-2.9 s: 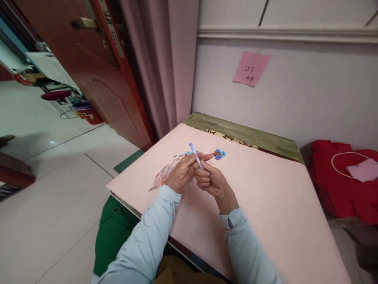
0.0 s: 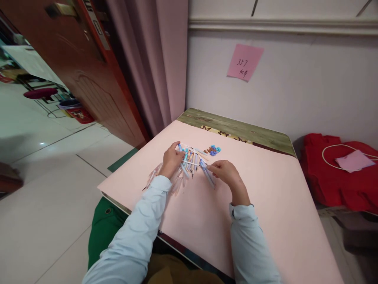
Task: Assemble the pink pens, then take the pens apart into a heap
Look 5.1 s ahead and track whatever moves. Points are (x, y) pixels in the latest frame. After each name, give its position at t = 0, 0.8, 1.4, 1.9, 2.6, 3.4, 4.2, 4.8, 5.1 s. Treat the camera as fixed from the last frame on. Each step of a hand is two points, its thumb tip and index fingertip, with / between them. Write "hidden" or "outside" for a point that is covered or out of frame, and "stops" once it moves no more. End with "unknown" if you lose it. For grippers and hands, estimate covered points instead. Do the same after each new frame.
lavender pen: (206, 169) (206, 168) (211, 169) (206, 164) (207, 155) (209, 155) (208, 152) (209, 149) (196, 149)
left hand: (184, 152)/(181, 142) (182, 154)/(184, 156) (179, 150)/(181, 144) (180, 145)/(183, 142) (177, 149)/(178, 151) (179, 145)/(183, 146) (181, 148)/(184, 145) (185, 143)/(187, 142) (196, 143)/(198, 144)
right hand: (209, 167)/(211, 173) (206, 167)/(209, 167) (213, 174)/(214, 176) (208, 171)/(209, 172) (208, 162)/(208, 165) (213, 160)/(211, 162) (213, 155)/(211, 159) (215, 153)/(211, 161) (201, 153)/(199, 158)

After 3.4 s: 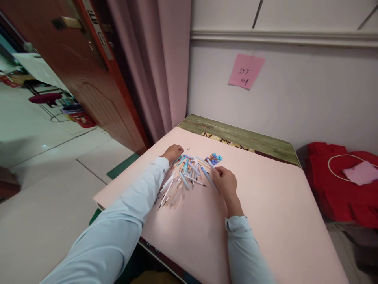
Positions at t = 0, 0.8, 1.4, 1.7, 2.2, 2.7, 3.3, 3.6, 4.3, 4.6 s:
lavender pen: (211, 165) (210, 162) (210, 159) (198, 159) (187, 166) (184, 164) (190, 172) (192, 172) (194, 169) (195, 172)
left hand: (180, 153)/(184, 154) (182, 155)/(185, 152) (186, 151)/(188, 150) (197, 153)/(199, 154) (186, 163)/(190, 159) (186, 161)/(187, 162) (188, 163)/(175, 151) (187, 162)/(175, 152) (185, 161)/(173, 153) (181, 159)/(171, 153)
right hand: (215, 170)/(213, 171) (215, 165)/(213, 168) (217, 163)/(213, 171) (202, 164)/(200, 168) (189, 170)/(189, 179) (189, 171)/(186, 179) (191, 169)/(187, 180) (187, 174)/(191, 177) unknown

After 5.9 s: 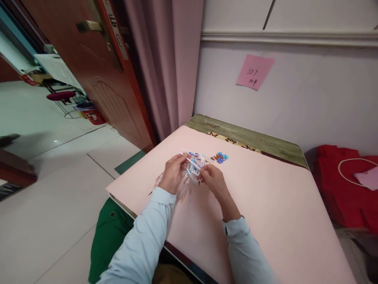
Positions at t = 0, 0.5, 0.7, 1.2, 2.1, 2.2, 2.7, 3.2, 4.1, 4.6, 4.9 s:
light blue pen: hidden hidden (213, 174) (215, 173) (191, 161) (192, 161) (194, 164) (196, 170) (200, 168) (204, 166) (204, 167)
left hand: (189, 154)/(187, 157) (190, 153)/(187, 152) (187, 155)/(188, 156) (182, 153)/(183, 152) (194, 161)/(196, 160) (194, 161)/(196, 161) (196, 161)/(192, 153) (193, 160)/(182, 150) (190, 157)/(180, 151) (186, 164)/(186, 154) (189, 164)/(191, 158)
right hand: (202, 170)/(201, 173) (202, 170)/(201, 169) (215, 170)/(214, 172) (222, 181)/(223, 183) (195, 165)/(195, 174) (195, 164)/(194, 174) (198, 164)/(192, 175) (193, 170)/(196, 174) (197, 170)/(201, 173) (208, 167)/(205, 175) (205, 168)/(203, 171)

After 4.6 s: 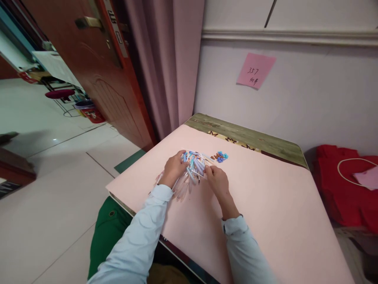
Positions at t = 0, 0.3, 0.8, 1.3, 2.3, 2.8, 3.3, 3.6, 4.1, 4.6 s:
light blue pen: (204, 166) (204, 166) (200, 167) (208, 164) (207, 156) (207, 156) hidden hidden hidden hidden
left hand: (186, 163)/(186, 153) (189, 163)/(191, 158) (195, 158)/(194, 161) (190, 151)/(187, 152) unknown
right hand: (208, 167)/(205, 174) (205, 168)/(203, 171) (199, 168)/(196, 171) (211, 168)/(209, 164) (210, 162)/(211, 162) (212, 161)/(211, 163) (211, 160)/(209, 163) (211, 159)/(208, 160) (210, 161)/(208, 159) (208, 161)/(205, 159)

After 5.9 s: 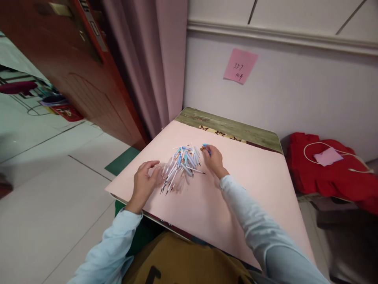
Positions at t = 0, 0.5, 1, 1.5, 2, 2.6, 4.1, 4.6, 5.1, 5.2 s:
left hand: (159, 167)/(159, 163) (161, 167)/(161, 167) (190, 164)/(198, 161) (193, 161)/(196, 164) (195, 159)/(198, 161) (180, 150)/(178, 151) (181, 147)/(178, 146) (182, 153)/(178, 146) unknown
right hand: (205, 152)/(205, 148) (205, 170)/(204, 171) (204, 158)/(202, 160) (203, 159)/(202, 160) (204, 159)/(202, 160) (204, 159)/(202, 160) (204, 158)/(201, 157) stops

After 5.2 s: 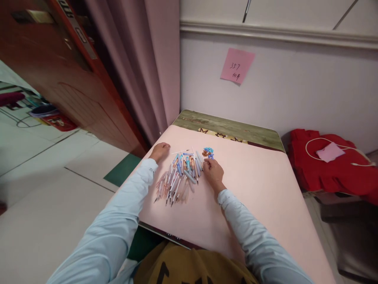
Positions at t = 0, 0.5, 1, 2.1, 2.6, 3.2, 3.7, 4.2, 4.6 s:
left hand: (170, 148)/(171, 149) (163, 156)/(158, 156) (166, 161)/(166, 158) (171, 155)/(174, 154) (172, 155)/(172, 155) (145, 183)/(145, 182) (143, 189)/(143, 187) stops
right hand: (206, 163)/(205, 161) (206, 164)/(204, 162) (206, 164)/(205, 162) (206, 163)/(204, 161) (207, 164)/(206, 163) (205, 159)/(201, 156) (205, 158)/(201, 157) (203, 157)/(201, 158) (213, 157)/(211, 159)

